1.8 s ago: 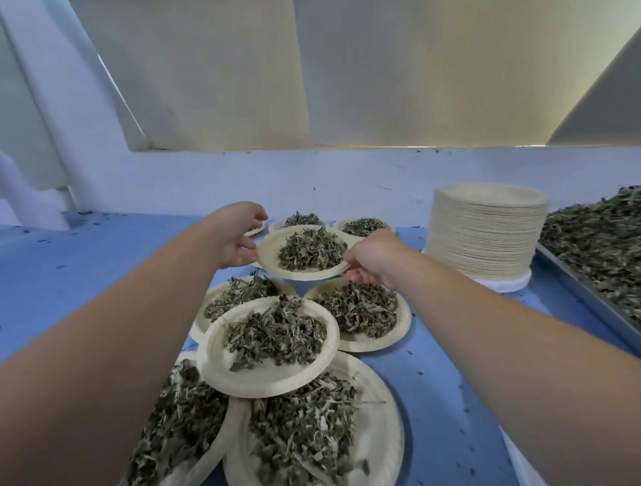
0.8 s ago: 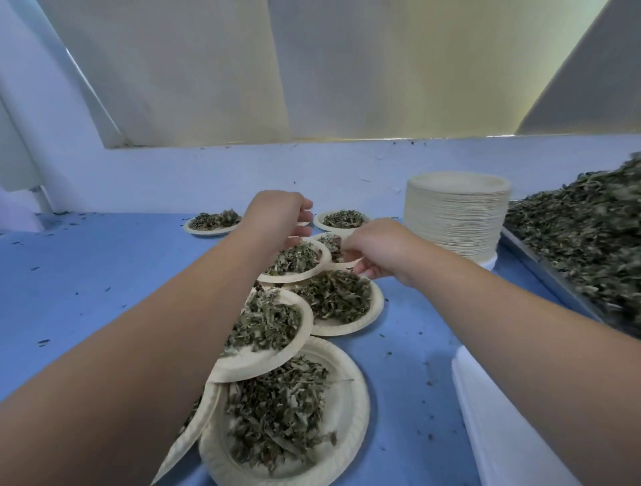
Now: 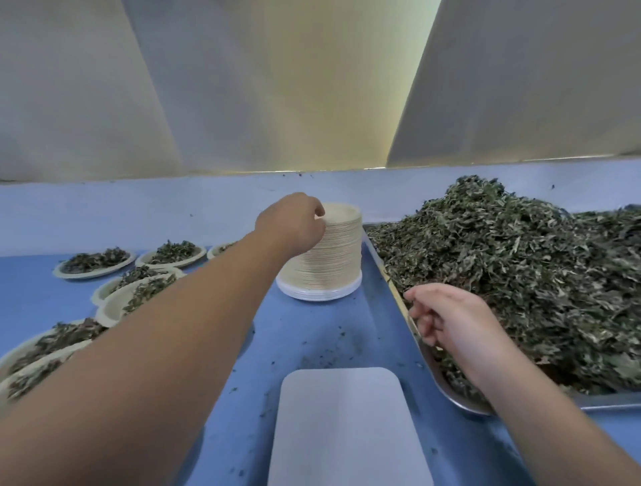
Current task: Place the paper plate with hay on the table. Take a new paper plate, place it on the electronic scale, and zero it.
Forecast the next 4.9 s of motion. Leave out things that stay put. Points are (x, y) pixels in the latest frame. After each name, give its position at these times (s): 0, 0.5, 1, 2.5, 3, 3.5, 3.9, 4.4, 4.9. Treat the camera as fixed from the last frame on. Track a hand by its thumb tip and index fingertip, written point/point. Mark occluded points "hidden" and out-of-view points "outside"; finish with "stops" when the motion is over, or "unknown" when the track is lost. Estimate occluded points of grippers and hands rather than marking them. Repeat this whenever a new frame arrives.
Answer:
paper plate: (329, 212) (326, 213) (325, 211) hidden (340, 436) stops
left hand: (319, 216)/(319, 212) (318, 217)/(315, 229) (318, 207)/(312, 220) unknown
right hand: (415, 297)/(403, 302) (414, 300)/(402, 304) (413, 301)/(402, 303) (424, 299)/(416, 298) (464, 277)/(456, 291) (422, 329)/(429, 330) (428, 343)/(429, 351) (420, 363)/(471, 396) (415, 290)/(434, 329)

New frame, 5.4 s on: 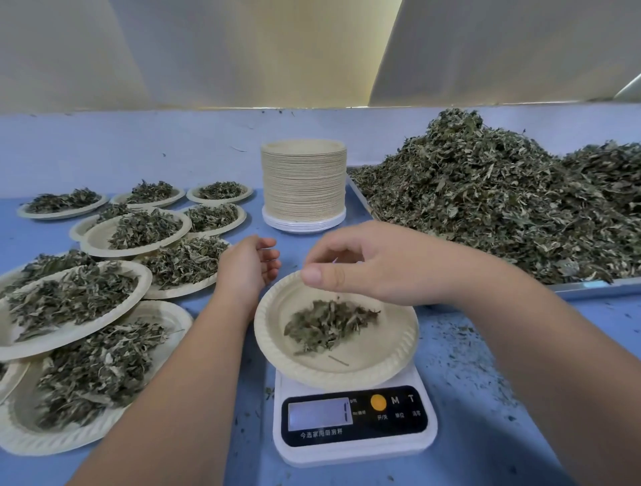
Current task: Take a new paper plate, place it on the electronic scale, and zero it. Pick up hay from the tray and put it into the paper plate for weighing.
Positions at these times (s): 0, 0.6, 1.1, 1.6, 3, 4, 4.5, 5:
handful of hay: hidden hidden (454, 211) (440, 240) (351, 249) (347, 289) hidden hidden
pinch of hay: hidden hidden hidden hidden hidden (431, 240) (353, 237) (349, 278)
left hand: (258, 240)/(274, 244) (264, 235)/(278, 242) (264, 235)/(279, 243) (270, 242)/(277, 246) (273, 245)/(280, 246) stops
right hand: (297, 268)/(302, 278) (437, 226)/(458, 177) (446, 249)/(436, 226) (428, 211)/(422, 221) (338, 228)/(327, 241) (415, 248)/(419, 239) (335, 254)/(328, 233) (345, 247)/(335, 229)

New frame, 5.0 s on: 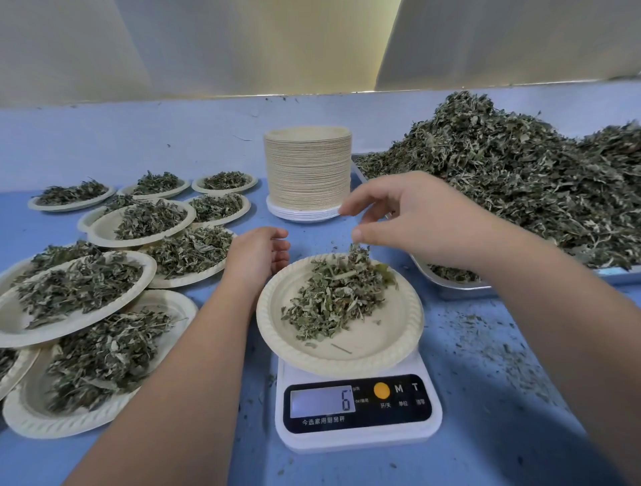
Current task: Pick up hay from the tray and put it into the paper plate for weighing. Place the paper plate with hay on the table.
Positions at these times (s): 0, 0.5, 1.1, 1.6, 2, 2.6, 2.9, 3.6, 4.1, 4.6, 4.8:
paper plate: (340, 314) (340, 314) (340, 314) (340, 314) (340, 314) (340, 314) (340, 314) (318, 281) (167, 180) (176, 173) (177, 178)
left hand: (278, 235)/(286, 235) (278, 236)/(286, 235) (278, 234)/(286, 236) (279, 236)/(287, 236) (280, 235)/(287, 236) (279, 229)/(289, 233) (267, 241)/(261, 258) (238, 268)/(239, 290) (86, 167)/(100, 169) (73, 148)/(87, 146) (75, 150)/(87, 147)
right hand: (348, 234)/(338, 215) (404, 224)/(406, 218) (427, 264)/(426, 257) (433, 254)/(434, 251) (425, 260)/(431, 244) (415, 232)/(421, 227) (398, 246)/(414, 263) (372, 246)/(366, 260) (226, 190)/(224, 188) (204, 180)/(204, 176) (201, 184)/(205, 181)

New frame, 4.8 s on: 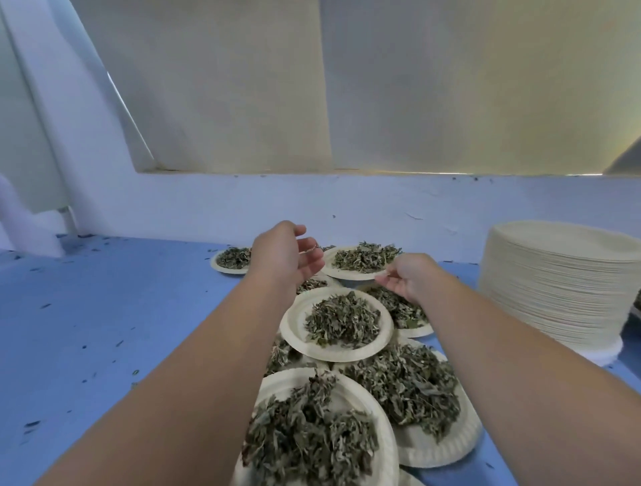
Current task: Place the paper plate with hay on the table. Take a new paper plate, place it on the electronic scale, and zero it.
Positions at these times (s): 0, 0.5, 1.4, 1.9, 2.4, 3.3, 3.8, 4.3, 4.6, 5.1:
paper plate: (361, 263) (358, 270) (386, 285) stops
paper plate: (568, 240) (568, 240) (568, 240) (592, 240) (592, 235) outside outside stops
left hand: (294, 235)/(305, 233) (310, 238)/(322, 235) (598, 280)/(598, 273) (617, 260)/(587, 269) (602, 233)/(583, 248) unknown
right hand: (386, 273)/(385, 266) (386, 270)/(388, 270) outside outside outside outside outside outside outside outside

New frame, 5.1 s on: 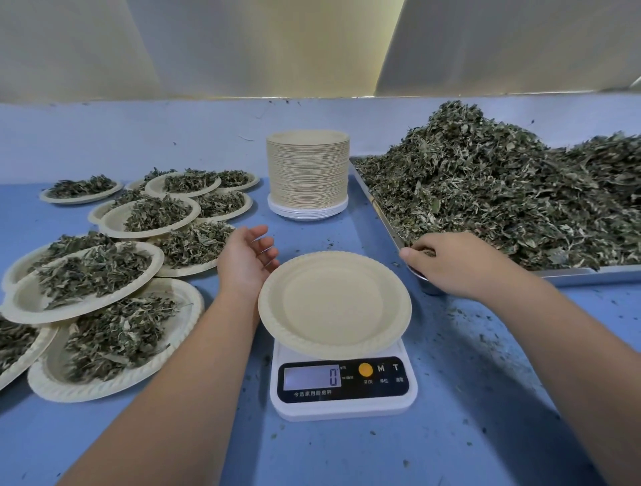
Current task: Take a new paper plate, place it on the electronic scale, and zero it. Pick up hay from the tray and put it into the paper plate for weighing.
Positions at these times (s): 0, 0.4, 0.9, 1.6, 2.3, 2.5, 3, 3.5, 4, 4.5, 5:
handful of hay: hidden hidden hidden (444, 227) (406, 198) (350, 233) (323, 303) stops
right hand: (400, 246)/(416, 260) (410, 244)/(430, 267) (393, 255)/(426, 274) (426, 202)/(435, 223) (406, 146)/(408, 178) (331, 192)/(336, 211) (351, 200)/(343, 201) (378, 266)/(349, 272) (384, 257)/(388, 271) (348, 228)/(347, 220) (414, 268)/(402, 240)

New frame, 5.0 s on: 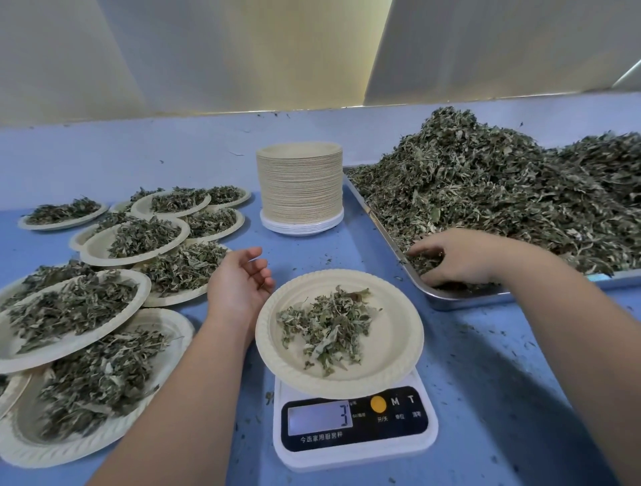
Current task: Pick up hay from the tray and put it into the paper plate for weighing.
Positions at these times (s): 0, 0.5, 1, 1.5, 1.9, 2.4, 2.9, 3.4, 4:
pinch of hay: hidden (434, 255) (411, 219) (345, 297) hidden hidden hidden hidden hidden
handful of hay: hidden hidden hidden hidden hidden (429, 274) (440, 266) (377, 259) (370, 321)
right hand: (419, 282)/(403, 252) (417, 263)/(414, 256) (404, 221)/(397, 214) (378, 244)/(367, 234) (440, 289)/(404, 251) (444, 274)/(422, 286) (426, 278)/(422, 263) (356, 278)/(349, 260) (386, 238)/(386, 234)

